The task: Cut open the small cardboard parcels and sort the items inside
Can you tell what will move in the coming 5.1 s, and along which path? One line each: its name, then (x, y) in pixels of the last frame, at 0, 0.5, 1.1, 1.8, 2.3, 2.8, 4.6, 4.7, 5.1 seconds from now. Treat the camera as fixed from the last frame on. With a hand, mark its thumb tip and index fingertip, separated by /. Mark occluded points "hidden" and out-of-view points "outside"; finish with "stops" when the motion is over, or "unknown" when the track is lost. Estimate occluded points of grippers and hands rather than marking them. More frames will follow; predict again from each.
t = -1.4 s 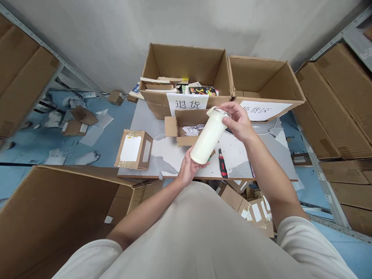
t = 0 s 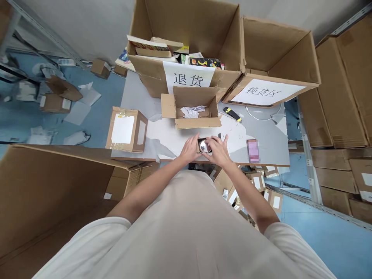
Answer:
green and pink product box: (201, 150) (204, 146) (202, 144) (293, 90) (269, 54) hidden hidden hidden hidden
opened cardboard box with packing paper: (195, 109) (195, 109) (195, 109) (197, 108) (197, 107) (197, 108) (296, 217) (299, 228) (273, 229)
left hand: (206, 154)/(201, 135) (203, 154)/(194, 136) (203, 153)/(198, 135) (185, 131)/(183, 118) (185, 132)/(182, 118) (186, 132)/(181, 115) unknown
right hand: (202, 153)/(203, 143) (210, 153)/(213, 139) (199, 154)/(195, 138) (322, 83)/(327, 61) (279, 40)/(303, 36) (262, 70)/(263, 77) (257, 219)/(282, 251) (257, 227)/(278, 253) (249, 239)/(266, 247)

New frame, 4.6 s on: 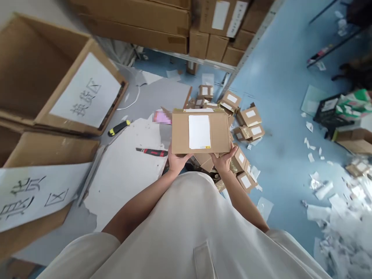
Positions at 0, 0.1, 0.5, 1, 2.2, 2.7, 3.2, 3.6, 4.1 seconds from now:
opened cardboard box with packing paper: (201, 132) (211, 131) (214, 149) (214, 138) hidden hidden hidden hidden hidden
small taped parcel with white labels: outside outside outside outside outside outside (107, 212) (121, 193) (123, 190)
right hand: (211, 151)/(237, 142) (219, 151)/(240, 143) (229, 160)/(238, 147) (225, 154)/(230, 146) (121, 204)/(114, 206) outside/(48, 272) (118, 199)/(119, 183) (141, 184)/(132, 169) (143, 182)/(134, 176)

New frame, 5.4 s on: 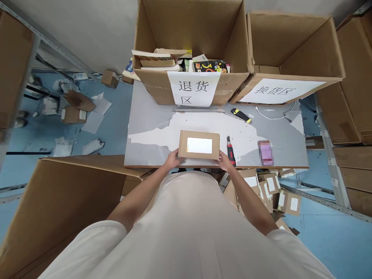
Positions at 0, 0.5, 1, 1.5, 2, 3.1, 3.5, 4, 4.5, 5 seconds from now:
small taped parcel with white labels: (199, 146) (200, 146) (199, 142) (199, 140) (201, 144) (203, 144) (202, 136) stops
red and black utility knife: (231, 151) (231, 151) (231, 151) (231, 151) (231, 151) (231, 151) (230, 146) (215, 126) (196, 135) (200, 137)
left hand: (186, 158)/(185, 150) (183, 146)/(182, 149) (182, 143)/(183, 145) (184, 151)/(184, 147) (184, 142)/(183, 148) (186, 147)/(184, 142) (189, 144)/(178, 134) (192, 150)/(194, 143) (191, 147)/(194, 143) (191, 147)/(193, 143)
right hand: (212, 159)/(212, 150) (218, 146)/(219, 154) (219, 144)/(214, 147) (213, 154)/(213, 149) (218, 143)/(216, 149) (219, 145)/(217, 149) (224, 149)/(227, 144) (226, 140)/(220, 127) (210, 137)/(194, 134) (210, 139)/(196, 135)

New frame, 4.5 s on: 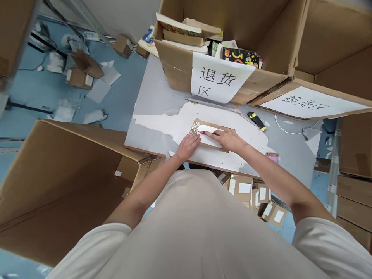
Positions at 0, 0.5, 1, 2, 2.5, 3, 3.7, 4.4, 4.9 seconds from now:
red and black utility knife: (206, 133) (214, 137) (250, 145) (242, 149) (235, 152) (241, 161) (226, 149) (228, 163) (242, 144)
left hand: (198, 145)/(201, 140) (197, 144)/(200, 141) (197, 144)/(199, 140) (209, 149)/(209, 123) (209, 151)/(210, 125) (210, 150)/(209, 123) (191, 148)/(193, 138) (191, 120)/(193, 119) (193, 144)/(194, 123)
right hand: (221, 139)/(205, 132) (221, 141)/(206, 134) (256, 151)/(237, 142) (235, 159)/(236, 140) (236, 168)/(236, 150) (236, 169)/(244, 155) (221, 145)/(221, 143) (227, 157)/(225, 157) (237, 150)/(243, 141)

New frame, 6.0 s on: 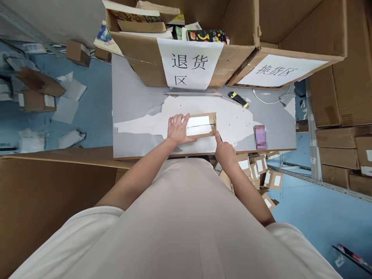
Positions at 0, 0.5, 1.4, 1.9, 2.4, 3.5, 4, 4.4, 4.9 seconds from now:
red and black utility knife: (218, 136) (219, 142) (222, 131) (219, 131) (219, 138) (196, 126) (195, 125) (194, 126) (201, 122)
left hand: (196, 140)/(189, 115) (196, 143)/(189, 115) (179, 137)/(179, 135) (174, 135)/(177, 135) (180, 146)/(180, 140) (180, 133)/(176, 128) (190, 140)/(194, 137) (189, 137)/(193, 137) (189, 137)/(193, 138)
right hand: (221, 148)/(218, 131) (223, 156)/(223, 141) (216, 135)/(220, 133) (215, 135)/(217, 133) (213, 144)/(216, 140) (204, 128)/(193, 122) (201, 125)/(189, 121) (203, 126)/(191, 121) (207, 125)/(196, 120)

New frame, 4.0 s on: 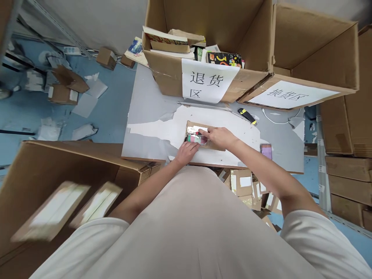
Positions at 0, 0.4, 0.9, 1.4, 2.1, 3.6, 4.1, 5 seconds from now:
red and black utility knife: (203, 136) (203, 137) (210, 134) (207, 135) (199, 134) (232, 137) (244, 142) (234, 144)
left hand: (197, 149)/(201, 147) (196, 146)/(200, 147) (196, 146)/(199, 147) (196, 146)/(198, 145) (196, 146)/(198, 144) (195, 145)/(199, 144) (195, 145)/(199, 144) (216, 148)/(216, 123)
right hand: (210, 137)/(199, 131) (211, 138)/(200, 132) (215, 137)/(205, 131) (217, 138)/(205, 131) (206, 135)/(199, 131) (240, 139)/(226, 135) (258, 147)/(240, 140) (239, 153)/(237, 140)

